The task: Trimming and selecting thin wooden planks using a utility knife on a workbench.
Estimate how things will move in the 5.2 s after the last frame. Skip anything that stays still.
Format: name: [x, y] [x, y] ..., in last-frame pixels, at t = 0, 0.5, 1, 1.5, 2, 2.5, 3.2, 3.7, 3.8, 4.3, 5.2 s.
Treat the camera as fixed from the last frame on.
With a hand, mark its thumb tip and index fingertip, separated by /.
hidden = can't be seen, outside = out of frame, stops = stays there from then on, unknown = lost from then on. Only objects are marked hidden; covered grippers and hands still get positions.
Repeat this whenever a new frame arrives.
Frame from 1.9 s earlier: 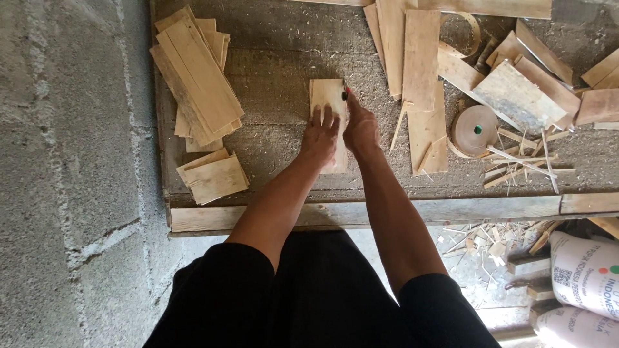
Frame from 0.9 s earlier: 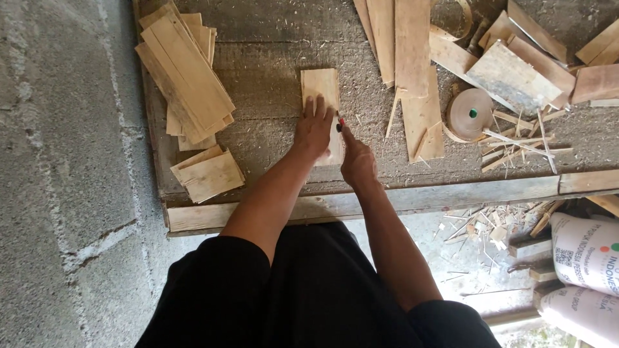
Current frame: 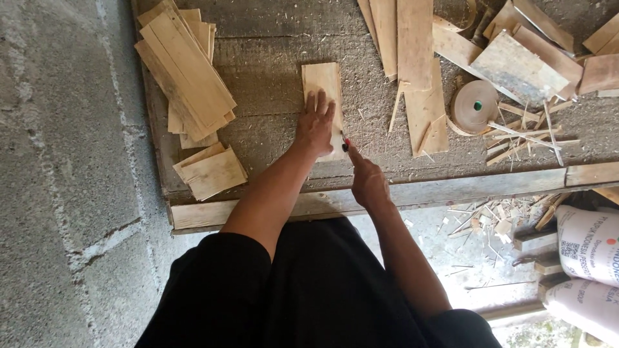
red utility knife: [350, 150] [351, 155] [350, 160] [355, 181] [348, 144] [349, 145] [347, 152] [346, 163] [347, 168] [363, 165] [340, 79]
left hand: [327, 149]/[333, 98] [328, 151]/[332, 97] [329, 148]/[333, 96] [329, 145]/[333, 96] [328, 147]/[340, 99] [325, 146]/[341, 100] [320, 133]/[341, 100] [325, 143]/[341, 100] [323, 138]/[340, 101] [326, 149]/[329, 93] [323, 137]/[327, 95]
right hand: [358, 167]/[351, 144] [359, 173]/[351, 148] [356, 178]/[352, 155] [366, 201]/[355, 176] [358, 161]/[351, 134] [360, 168]/[353, 137] [353, 173]/[350, 145] [352, 190]/[349, 156] [353, 198]/[351, 162] [370, 186]/[365, 153] [347, 103]/[342, 71]

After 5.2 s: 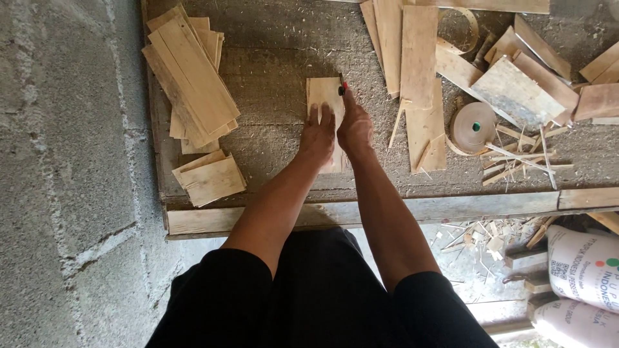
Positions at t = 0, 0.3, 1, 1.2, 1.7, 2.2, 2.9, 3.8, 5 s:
red utility knife: [346, 95] [346, 112] [402, 149] [402, 154] [402, 170] stops
pale thin wooden plank: [325, 124] [326, 125] [325, 126] [324, 128] [326, 130] [328, 131] [330, 130] [320, 132] [326, 140]
left hand: [327, 150]/[332, 110] [328, 158]/[331, 111] [328, 163]/[333, 110] [331, 167]/[332, 111] [329, 166]/[334, 115] [330, 166]/[335, 114] [331, 161]/[333, 120] [310, 164]/[304, 160] [310, 176]/[314, 168]
right hand: [352, 119]/[349, 88] [351, 133]/[346, 103] [391, 182]/[405, 147] [391, 177]/[399, 149] [400, 124]/[418, 111] [401, 125]/[402, 127] [415, 156]/[414, 151] [345, 174]/[347, 168] [321, 177]/[343, 157]

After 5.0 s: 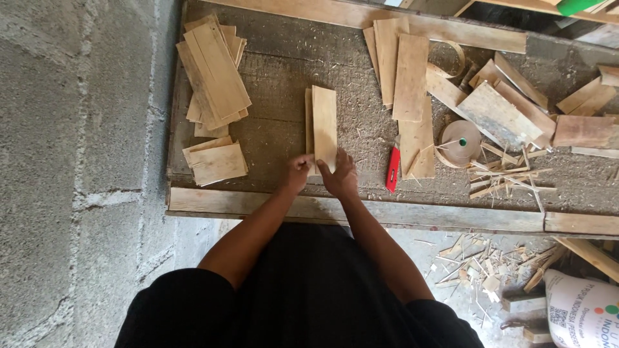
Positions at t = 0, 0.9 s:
pale thin wooden plank: [325, 129] [352, 130]
thin wooden plank with knots: [310, 130] [223, 76]
left hand: [308, 164]/[312, 158] [229, 125]/[227, 123]
right hand: [318, 159]/[340, 144] [359, 160]/[358, 160]

